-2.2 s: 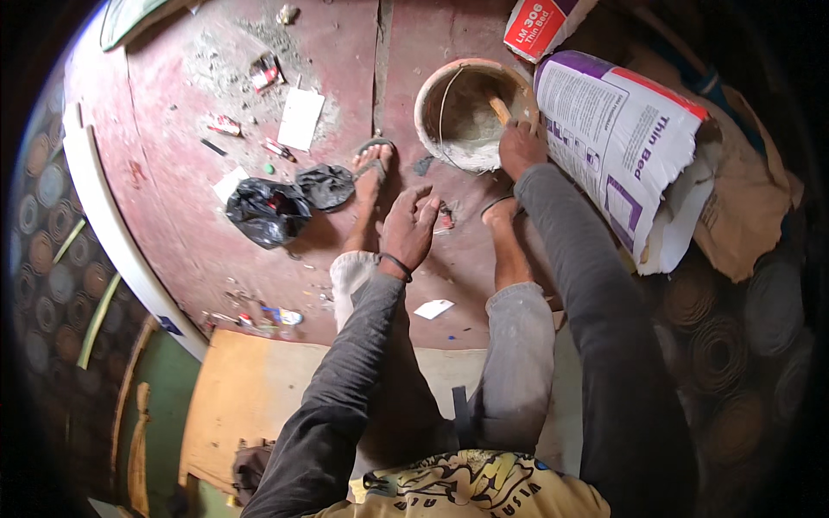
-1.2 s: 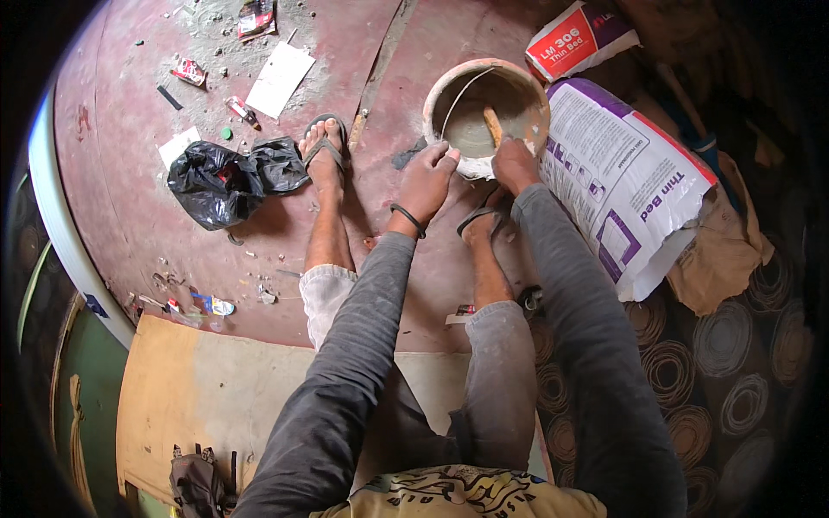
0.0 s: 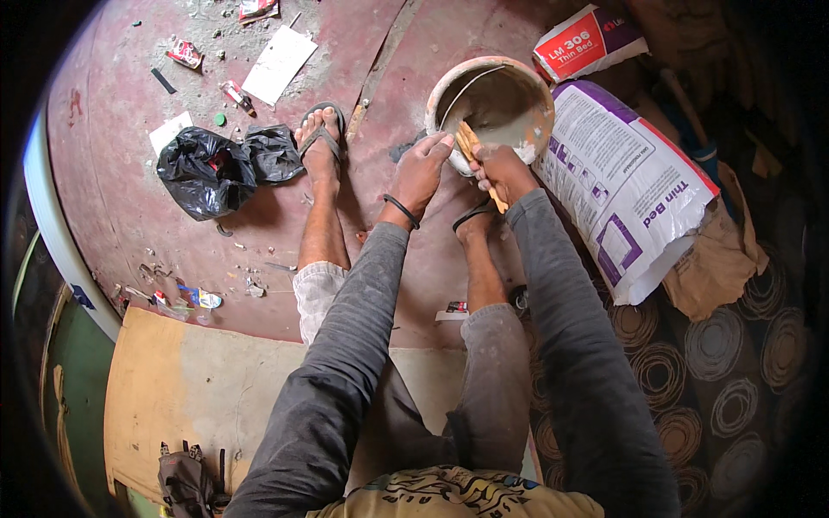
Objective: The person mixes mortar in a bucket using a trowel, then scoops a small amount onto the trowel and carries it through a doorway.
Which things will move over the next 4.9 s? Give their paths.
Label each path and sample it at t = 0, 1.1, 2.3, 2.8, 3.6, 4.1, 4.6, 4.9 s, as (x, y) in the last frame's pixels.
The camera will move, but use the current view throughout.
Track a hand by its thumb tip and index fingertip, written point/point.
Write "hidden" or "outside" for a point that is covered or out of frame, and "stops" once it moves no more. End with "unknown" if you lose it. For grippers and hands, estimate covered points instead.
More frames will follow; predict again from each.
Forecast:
wooden stirring stick: (477, 155) (509, 116) (471, 143) (489, 150) (468, 143) (464, 155) (481, 144) (494, 127)
right hand: (472, 148)/(471, 158) (519, 128)/(522, 122) (477, 152)/(475, 152) (493, 172)/(497, 165) (476, 163)/(481, 153) (471, 174)/(476, 167) (489, 163)/(496, 151) (495, 149)/(502, 139)

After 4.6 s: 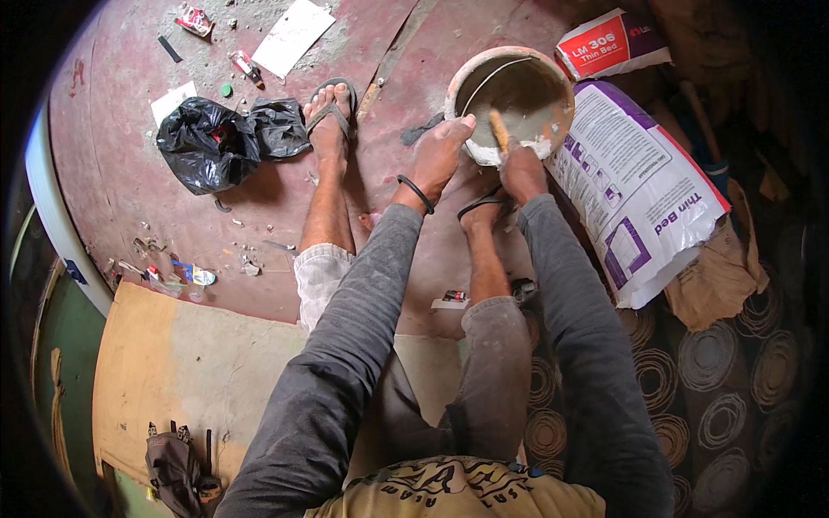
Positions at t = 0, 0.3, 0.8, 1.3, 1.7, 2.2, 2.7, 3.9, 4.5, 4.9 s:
wooden stirring stick: (500, 133) (515, 117) (494, 130) (497, 144) (528, 114) (523, 112) (495, 142) (512, 105) (492, 128) (520, 128)
right hand: (507, 154)/(514, 142) (514, 140)/(522, 130) (499, 138)/(502, 133) (502, 160)/(509, 155) (530, 130)/(537, 123) (523, 128)/(531, 115) (503, 159)/(511, 151) (524, 117)/(527, 108) (495, 138)/(503, 133) (520, 145)/(529, 140)

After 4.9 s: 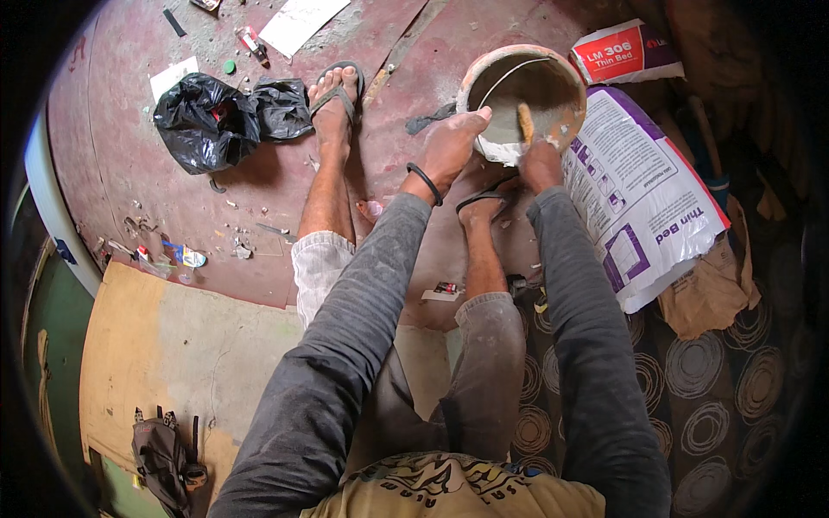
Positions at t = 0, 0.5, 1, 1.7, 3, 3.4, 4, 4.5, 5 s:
wooden stirring stick: (526, 126) (500, 134) (522, 101) (536, 117) (507, 110) (519, 113) (528, 96) (495, 138) (503, 140)
left hand: (485, 112)/(488, 122) (481, 112)/(483, 125) (481, 113)/(484, 127) (481, 111)/(485, 122) (470, 113)/(475, 118) (471, 115)/(477, 117) (472, 115)/(476, 114) (467, 114)/(473, 116) (469, 146)/(461, 166)
right hand: (525, 143)/(534, 138) (511, 150)/(516, 140) (526, 115)/(532, 108) (534, 134)/(542, 130) (510, 123)/(514, 115) (518, 137)/(522, 130) (526, 106)/(530, 103) (498, 164)/(504, 156) (494, 165)/(503, 157)

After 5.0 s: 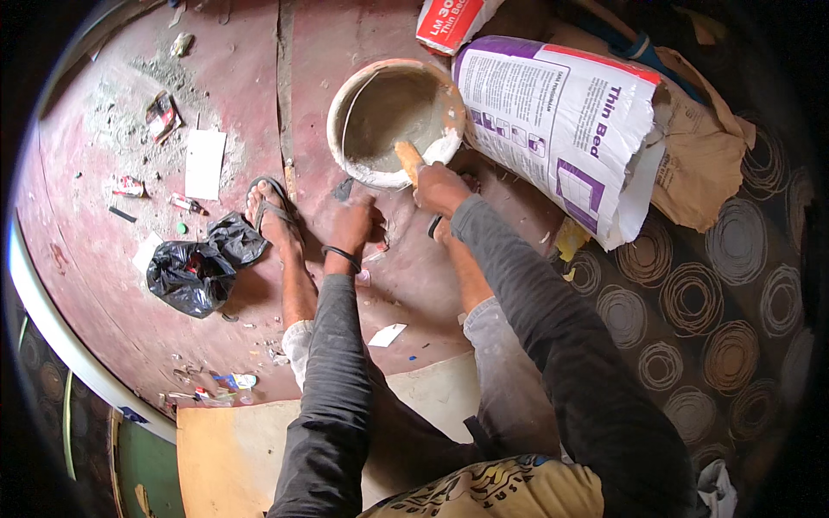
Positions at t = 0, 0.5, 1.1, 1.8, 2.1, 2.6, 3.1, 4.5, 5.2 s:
wooden stirring stick: (411, 162) (383, 179) (419, 196) (416, 223) (408, 210) (399, 202) (378, 209) (373, 219) (438, 228)
metal trowel with wooden handle: hidden hidden (623, 171) (566, 157) (614, 166) (650, 208) (451, 162) (623, 188) (569, 156)
left hand: (375, 191)/(382, 210) (378, 187)/(389, 202) (412, 212)/(424, 223) (412, 238)/(421, 243) (405, 226)/(416, 231) (396, 217)/(415, 224) (377, 217)/(398, 227) (370, 230)/(385, 239) (436, 240)/(449, 244)
right hand: (415, 189)/(422, 176) (623, 196)/(624, 192) (611, 208)/(619, 200) (558, 179)/(560, 178) (616, 204)/(605, 205) (648, 265)/(636, 256) (473, 195)/(469, 200) (605, 239)/(610, 229) (561, 166)/(559, 161)

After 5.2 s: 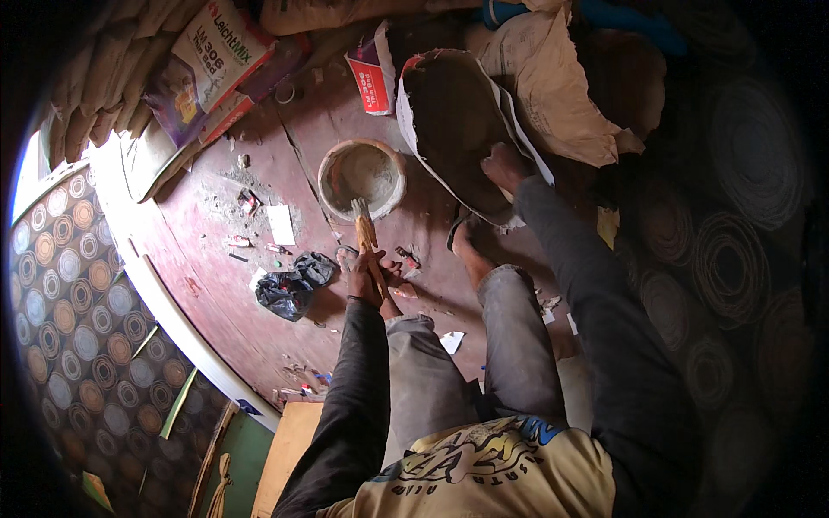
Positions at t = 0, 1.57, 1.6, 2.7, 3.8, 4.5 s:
wooden stirring stick: (368, 243) (335, 245) (335, 245) (372, 221) (364, 189) (372, 177)
metal trowel with wooden handle: (484, 153) (381, 195) (382, 193) (479, 194) hidden hidden
left hand: (364, 251)/(384, 253) (330, 250)/(352, 253) (330, 250)/(352, 253) (379, 224)/(394, 221) (324, 237)/(337, 233) (337, 231)/(343, 225)
right hand: (483, 164)/(486, 160) (385, 216)/(393, 209) (386, 213)/(394, 205) (380, 240)/(384, 240) (369, 194)/(378, 188) (376, 187)/(385, 179)

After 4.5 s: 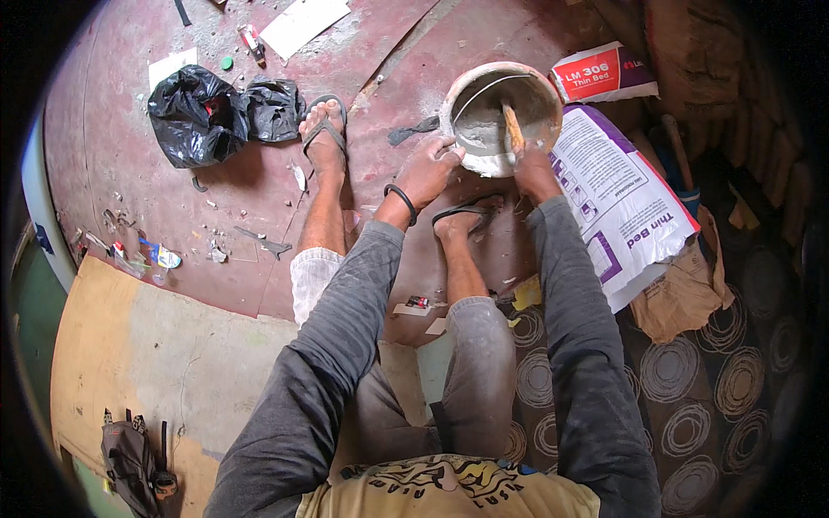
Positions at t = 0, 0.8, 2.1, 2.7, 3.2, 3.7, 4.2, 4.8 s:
wooden stirring stick: (514, 131) (530, 121) (519, 123) (506, 143) (500, 128) (517, 147) (527, 150) (520, 119)
left hand: (460, 152)/(453, 141) (475, 155)/(457, 134) (478, 160)/(458, 140) (483, 158)/(462, 138) (479, 154)/(459, 138) (486, 155)/(466, 140) (489, 156)/(469, 138) (480, 156)/(462, 139)
right hand: (513, 146)/(518, 146) (544, 144)/(543, 132) (524, 139)/(529, 138) (507, 155)/(512, 154) (505, 143)/(508, 139) (528, 160)/(533, 154) (533, 166)/(535, 166) (519, 123)/(517, 128)

